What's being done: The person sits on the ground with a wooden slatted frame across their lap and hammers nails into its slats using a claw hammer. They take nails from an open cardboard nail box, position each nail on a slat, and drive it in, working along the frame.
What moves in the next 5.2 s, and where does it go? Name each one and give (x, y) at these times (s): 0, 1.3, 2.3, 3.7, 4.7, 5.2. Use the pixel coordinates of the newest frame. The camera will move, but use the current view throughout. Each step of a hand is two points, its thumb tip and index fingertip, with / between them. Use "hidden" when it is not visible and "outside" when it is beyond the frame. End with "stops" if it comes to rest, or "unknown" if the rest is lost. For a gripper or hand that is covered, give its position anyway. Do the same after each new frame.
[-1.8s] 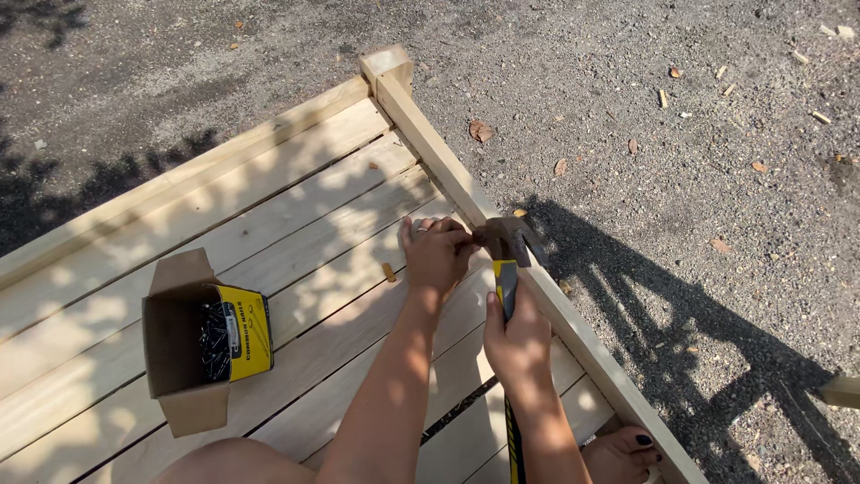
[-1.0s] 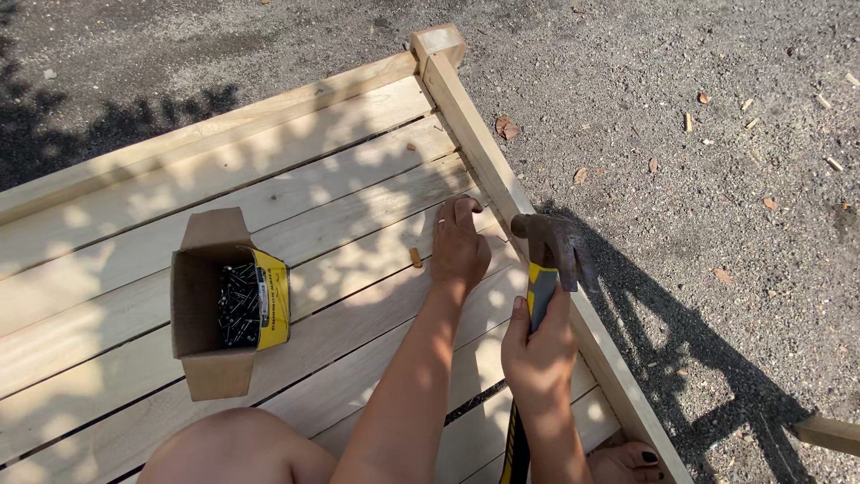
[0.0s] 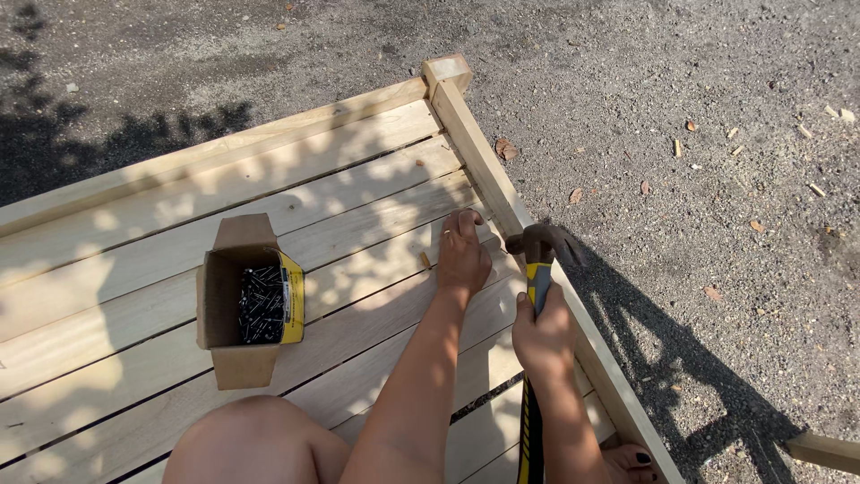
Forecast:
claw hammer with yellow and black handle: (537, 288) (405, 373) (534, 427) (560, 395) (571, 357) (551, 343)
small metal nail: hidden hidden (497, 310) (534, 306) (526, 299) (526, 299)
left hand: (474, 247)/(478, 222) (260, 298)/(267, 292) (503, 317)/(502, 301) (532, 308)/(534, 281) (493, 296)/(509, 268) (492, 295)/(513, 264)
right hand: (522, 296)/(535, 291) (385, 382)/(397, 385) (519, 424)/(520, 430) (544, 406)/(554, 397) (551, 370)/(574, 358) (539, 351)/(555, 351)

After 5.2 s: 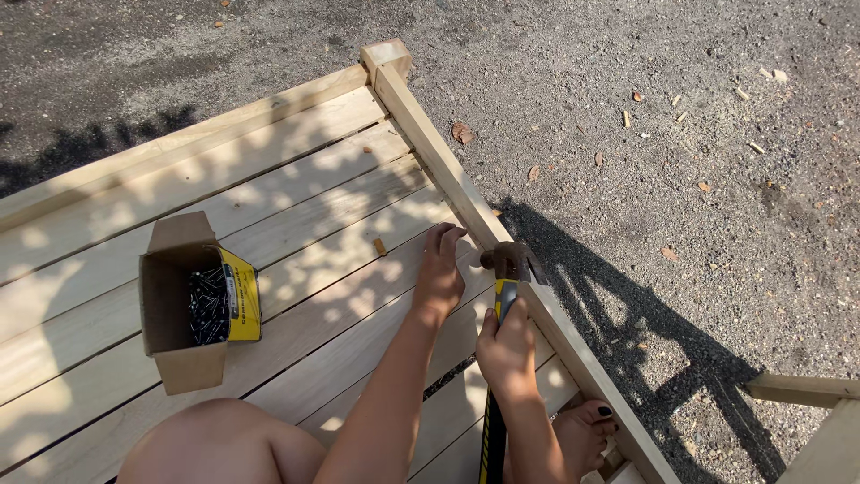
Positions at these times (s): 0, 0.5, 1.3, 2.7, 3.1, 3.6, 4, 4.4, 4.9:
claw hammer with yellow and black handle: (505, 302) (519, 307) (451, 401) (492, 448) (503, 406) (508, 390) (526, 402) (527, 409) (530, 415)
open yellow cardboard nail box: (198, 300) (198, 300) (211, 290) (376, 264) (382, 259) stops
left hand: (449, 265)/(464, 233) (451, 262)/(465, 233) (257, 320)/(251, 311) (401, 266)/(399, 267) (409, 262)/(410, 262) (414, 262)/(416, 259) (430, 278)/(438, 274) (471, 337)/(471, 340) (497, 303)/(497, 297)
right hand: (495, 311)/(510, 310) (502, 319)/(523, 303) (429, 409)/(435, 410) (479, 422)/(498, 416) (490, 419)/(504, 400) (500, 425)/(511, 402) (518, 407)/(518, 400) (516, 412)/(522, 407) (517, 422)/(526, 424)

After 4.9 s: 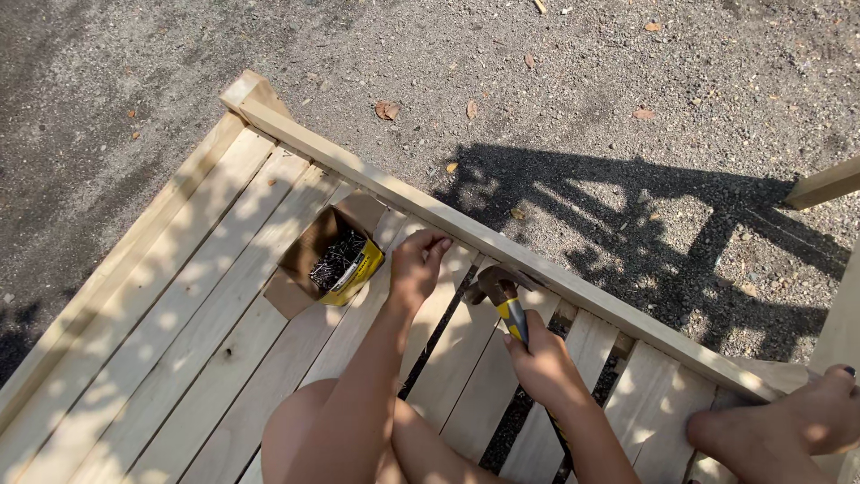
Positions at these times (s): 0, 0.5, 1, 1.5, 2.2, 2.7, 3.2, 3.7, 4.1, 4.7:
claw hammer with yellow and black handle: (516, 325) (519, 326) (527, 325) (519, 319) (494, 281) (492, 278) (489, 273) (496, 272) (497, 295) (464, 302)
left hand: (448, 243)/(447, 238) (456, 241)/(453, 236) (457, 242)/(456, 238) (458, 247)/(456, 243) (452, 246)/(453, 241) (452, 245)/(453, 240) (429, 243)/(428, 228) (426, 239)/(425, 226) (427, 242)/(434, 230) (347, 237)/(343, 236)
right hand: (504, 336)/(518, 335) (509, 335)/(523, 332) (516, 333)/(532, 328) (504, 326)/(511, 328) (478, 286)/(497, 279) (475, 281)/(497, 287) (473, 274)/(490, 277) (481, 277)/(502, 287) (483, 296)/(499, 304) (453, 310)/(459, 317)

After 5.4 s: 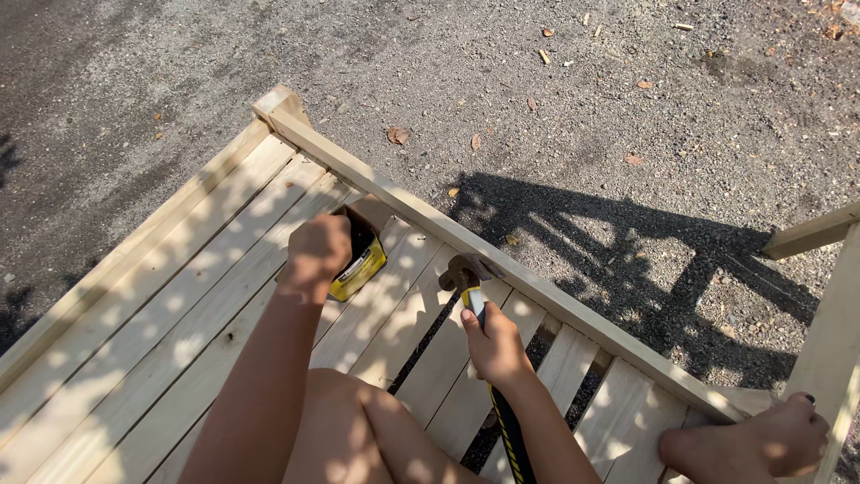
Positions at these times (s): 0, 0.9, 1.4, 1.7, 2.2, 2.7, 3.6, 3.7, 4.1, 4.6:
claw hammer with yellow and black handle: (477, 309) (581, 361) (564, 355) (558, 353) (551, 353) (550, 330) (534, 317) (533, 320) (536, 314) (542, 320)
small metal nail: hidden (473, 287) (491, 281) (493, 282) (492, 282) (499, 286) hidden hidden hidden hidden
left hand: (340, 245)/(338, 240) (473, 286)/(470, 280) (492, 279)/(488, 276) (494, 280)/(490, 278) (494, 282)/(490, 279) (498, 289)/(493, 285) (466, 287)/(466, 265) (465, 287)/(463, 265) (464, 283)/(461, 262) (495, 289)/(492, 281)
right hand: (463, 311)/(471, 324) (570, 352)/(571, 369) (552, 349)/(552, 367) (549, 350)/(547, 365) (541, 351)/(539, 366) (536, 330)/(551, 339) (524, 322)/(539, 325) (523, 320)/(533, 300) (527, 318)/(537, 318) (530, 324)/(540, 314)

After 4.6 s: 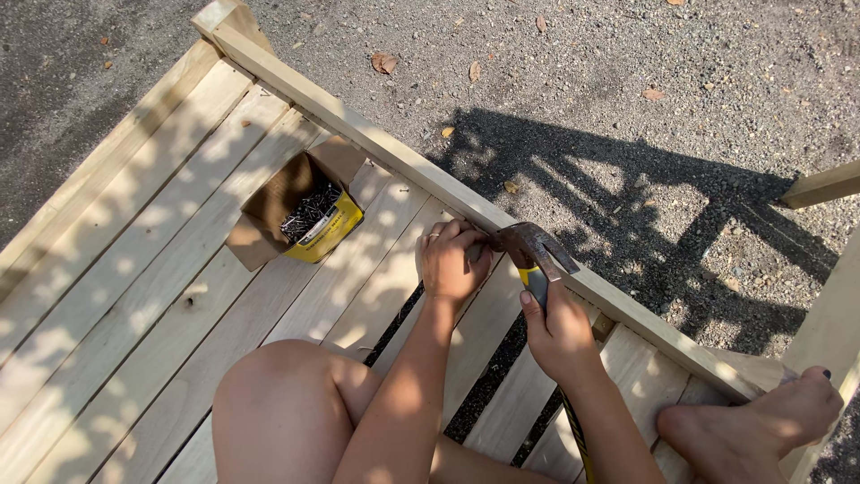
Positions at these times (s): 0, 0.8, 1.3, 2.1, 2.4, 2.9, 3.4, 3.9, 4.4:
claw hammer with yellow and black handle: (539, 290) (548, 294) (540, 294) (529, 287) (448, 281) (433, 294) (509, 328) (588, 347) (600, 337)
small metal nail: hidden hidden hidden hidden hidden hidden hidden (466, 264) (504, 277)
left hand: (487, 252)/(484, 242) (488, 247)/(486, 240) (469, 256)/(458, 235) (439, 240)/(445, 229) (303, 189)/(304, 176) (319, 202)/(322, 188) (307, 213)/(303, 201) (467, 259)/(466, 256) (504, 277)/(510, 267)
right hand: (525, 295)/(537, 282) (535, 297)/(537, 299) (525, 296)/(535, 286) (514, 290)/(521, 303) (429, 284)/(436, 298) (417, 296)/(424, 314) (492, 329)/(492, 338) (569, 344)/(571, 360) (582, 336)/(583, 344)

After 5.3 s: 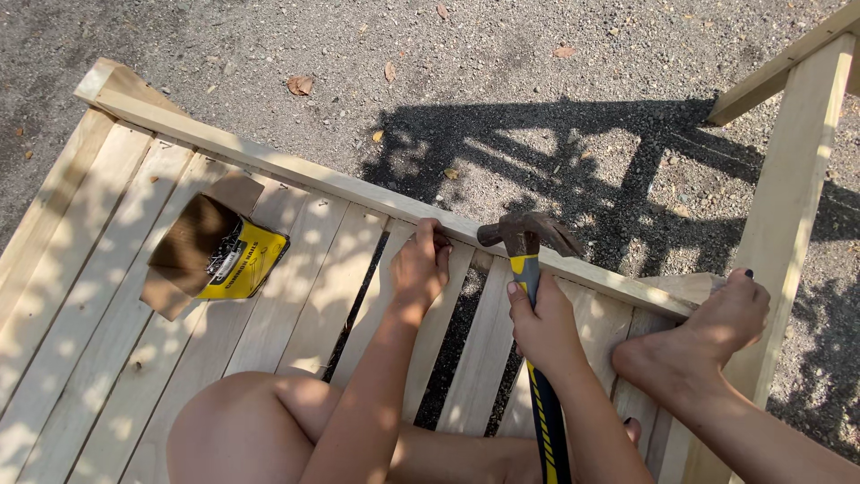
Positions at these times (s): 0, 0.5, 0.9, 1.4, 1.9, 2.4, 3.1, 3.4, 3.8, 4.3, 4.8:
claw hammer with yellow and black handle: (528, 284) (525, 282) (514, 280) (498, 276) (493, 271) (490, 269) (493, 267) (501, 278) (458, 255) (354, 270) (394, 263)
left hand: (446, 247)/(437, 228) (450, 249)/(439, 231) (449, 247)/(436, 229) (447, 246)/(434, 225) (445, 246)/(433, 223) (416, 239)/(414, 227) (413, 237)/(412, 226) (412, 235)/(410, 223) (336, 226)/(341, 217) (241, 211)/(246, 203) (214, 221)/(214, 218)
right hand: (509, 285)/(518, 294) (506, 282)/(514, 293) (499, 292)/(508, 252) (481, 278)/(487, 260) (475, 270)/(495, 271) (471, 272)/(485, 261) (473, 273)/(492, 272) (486, 283)/(490, 267) (437, 254)/(444, 258) (332, 266)/(346, 283) (370, 257)/(381, 274)

